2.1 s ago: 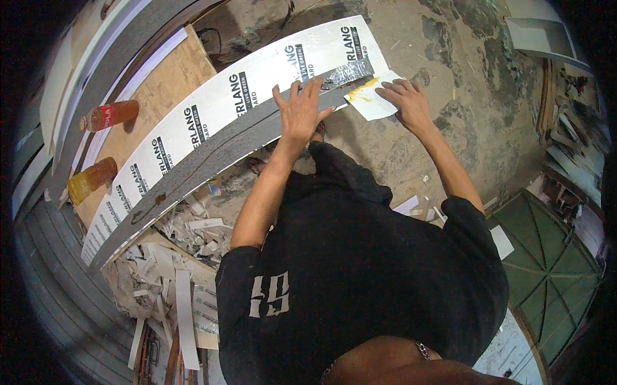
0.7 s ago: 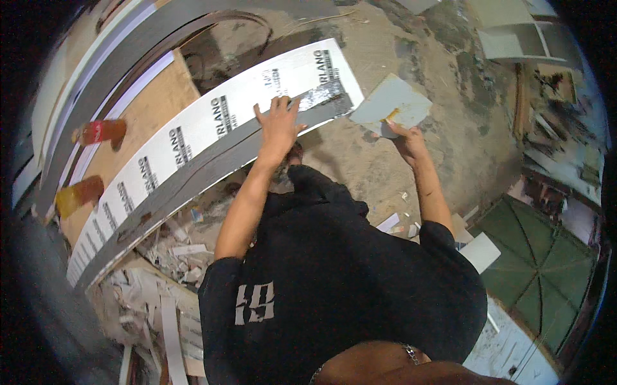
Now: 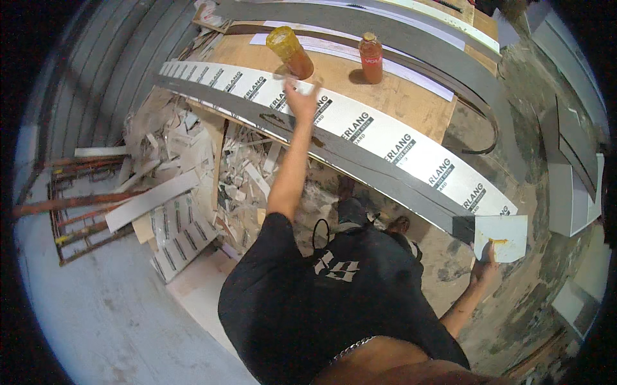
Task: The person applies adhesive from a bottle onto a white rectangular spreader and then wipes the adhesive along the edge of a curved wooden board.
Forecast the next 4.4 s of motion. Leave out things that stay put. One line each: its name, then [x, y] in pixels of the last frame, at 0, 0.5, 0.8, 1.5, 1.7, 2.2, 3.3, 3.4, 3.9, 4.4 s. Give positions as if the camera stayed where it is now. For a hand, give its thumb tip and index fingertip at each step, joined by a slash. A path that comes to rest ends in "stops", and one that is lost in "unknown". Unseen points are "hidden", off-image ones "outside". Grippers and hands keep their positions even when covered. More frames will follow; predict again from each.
white rectangular glue spreader: [500, 238] [495, 277] [488, 254] [490, 251] [494, 256] [492, 270] [490, 274] stops
yellow cut-open plastic glue bottle: [290, 53] [282, 49] [294, 66] [461, 204] [465, 204] [475, 207] [479, 209] stops
left hand: [320, 82]/[292, 77] [289, 41]/[275, 34] [312, 78]/[296, 47] [449, 212]/[472, 197] [454, 211]/[477, 197] [463, 213]/[485, 198] [466, 214]/[491, 198] stops
right hand: [492, 247]/[494, 239] [486, 278]/[488, 283] [483, 280]/[496, 257] [486, 267]/[494, 247] [489, 275]/[502, 256] [485, 289]/[500, 271] [481, 292]/[497, 277] [481, 291]/[497, 277] [478, 293]/[495, 278] [476, 294]/[494, 279]

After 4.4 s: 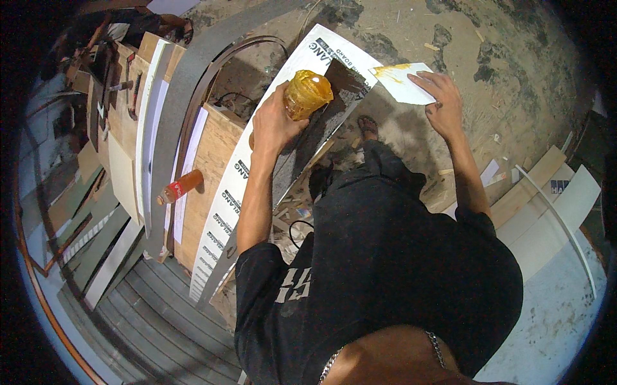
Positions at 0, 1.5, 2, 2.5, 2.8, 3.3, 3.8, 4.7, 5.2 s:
white rectangular glue spreader: [406, 83] [405, 85] [408, 85] [411, 95] [385, 127] [355, 159] [379, 147] [347, 153] [292, 169]
yellow cut-open plastic glue bottle: [302, 98] [295, 104] [286, 118] [270, 151] [263, 166] [256, 172] [262, 144] [257, 173] [219, 222]
left hand: [305, 120]/[288, 83] [298, 125]/[279, 90] [291, 136]/[272, 104] [277, 163]/[262, 136] [273, 175]/[257, 146] [267, 178]/[251, 153] [272, 151]/[254, 120] [267, 181]/[250, 152] [237, 219]/[212, 201]
right hand: [432, 102]/[411, 75] [432, 103]/[413, 77] [433, 104]/[415, 78] [436, 124]/[418, 90] [412, 152]/[390, 128] [381, 178]/[361, 159] [401, 177]/[388, 147] [376, 169]/[354, 151] [316, 167]/[290, 167]

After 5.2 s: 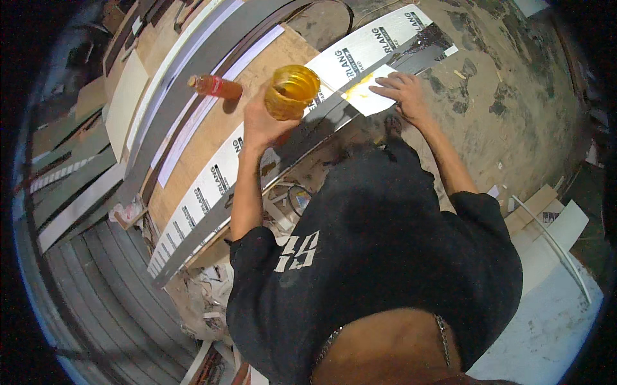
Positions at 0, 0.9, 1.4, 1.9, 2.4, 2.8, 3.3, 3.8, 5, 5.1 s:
white rectangular glue spreader: [372, 91] [374, 94] [293, 89] [381, 91] [472, 60] [450, 40] [453, 41] [442, 51] [444, 57] [444, 57]
yellow cut-open plastic glue bottle: [289, 96] [209, 144] [231, 123] [222, 87] [259, 53] [252, 68] [258, 66] stops
left hand: [299, 115]/[280, 81] [233, 146]/[205, 127] [259, 131]/[233, 98] [246, 85]/[213, 69] [274, 47]/[243, 47] [261, 61]/[231, 70] [412, 68]/[391, 50] [420, 74]/[401, 57] stops
right hand: [395, 97]/[374, 87] [398, 107]/[379, 88] [334, 98]/[308, 89] [401, 104]/[387, 87] [482, 87]/[474, 67] [477, 51]/[454, 29] [476, 51]/[455, 30] [462, 57]/[442, 41] [459, 57]/[442, 51] [460, 57]/[442, 51]

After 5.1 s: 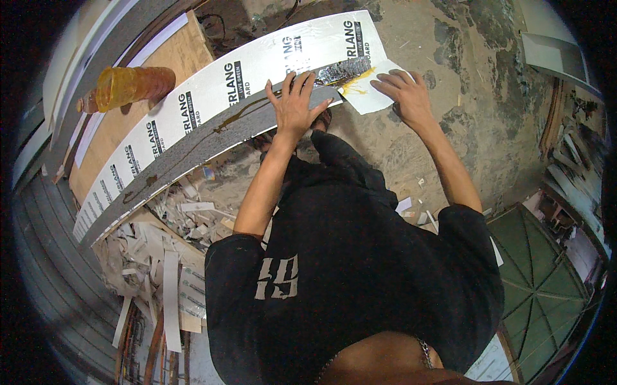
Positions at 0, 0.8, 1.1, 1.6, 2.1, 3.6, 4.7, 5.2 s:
white rectangular glue spreader: [373, 89] [365, 89] [373, 77] [374, 80] [374, 76] [366, 80] [385, 96] [391, 120]
right hand: [397, 94]/[375, 81] [389, 104]/[369, 80] [395, 93]/[378, 69] [400, 94]/[380, 74] [394, 87]/[380, 69] [395, 87]/[371, 73] [408, 101]/[387, 90] [420, 129]/[396, 111]

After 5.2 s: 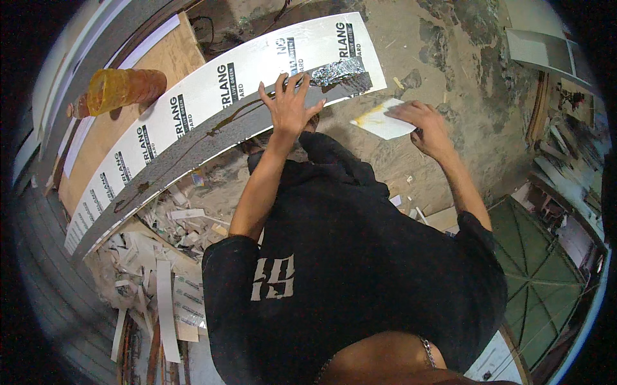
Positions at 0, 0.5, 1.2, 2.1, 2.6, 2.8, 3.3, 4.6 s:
white rectangular glue spreader: [384, 119] [341, 81] [336, 86] [347, 75] [344, 90] [346, 96] [360, 106] [323, 97]
left hand: [323, 103]/[308, 78] [320, 107]/[293, 66] [318, 116]/[290, 71] [324, 113]/[294, 69] [320, 114]/[287, 69] [320, 114]/[288, 68] [319, 114]/[295, 73] [291, 117]/[275, 90]
right hand: [412, 127]/[389, 111] [369, 94]/[349, 70] [362, 98]/[343, 76] [372, 91]/[364, 74] [367, 97]/[353, 84] [369, 100]/[354, 89] [388, 109]/[365, 98] [347, 106]/[332, 90]

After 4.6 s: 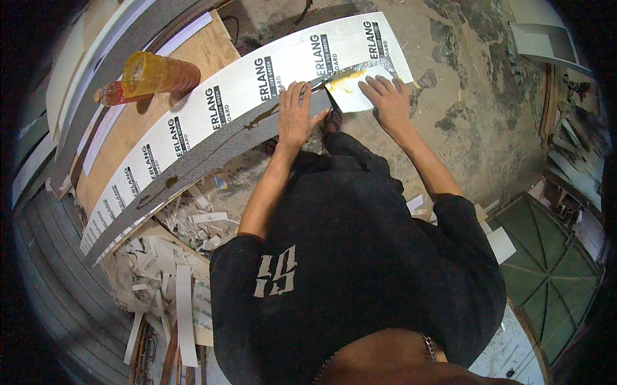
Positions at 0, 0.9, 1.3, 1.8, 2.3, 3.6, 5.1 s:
white rectangular glue spreader: [355, 90] [348, 91] [363, 110] [347, 104] [324, 90] [340, 119] [305, 97]
left hand: [325, 110]/[308, 85] [322, 117]/[293, 77] [322, 116]/[292, 76] [303, 127]/[271, 88] [288, 129]/[260, 94] [272, 136]/[242, 106] [259, 143]/[232, 113]
right hand: [377, 98]/[363, 84] [368, 95]/[356, 86] [384, 113]/[370, 105] [373, 118]/[355, 96] [344, 95]/[332, 83] [362, 124]/[348, 115] [328, 103]/[313, 90]

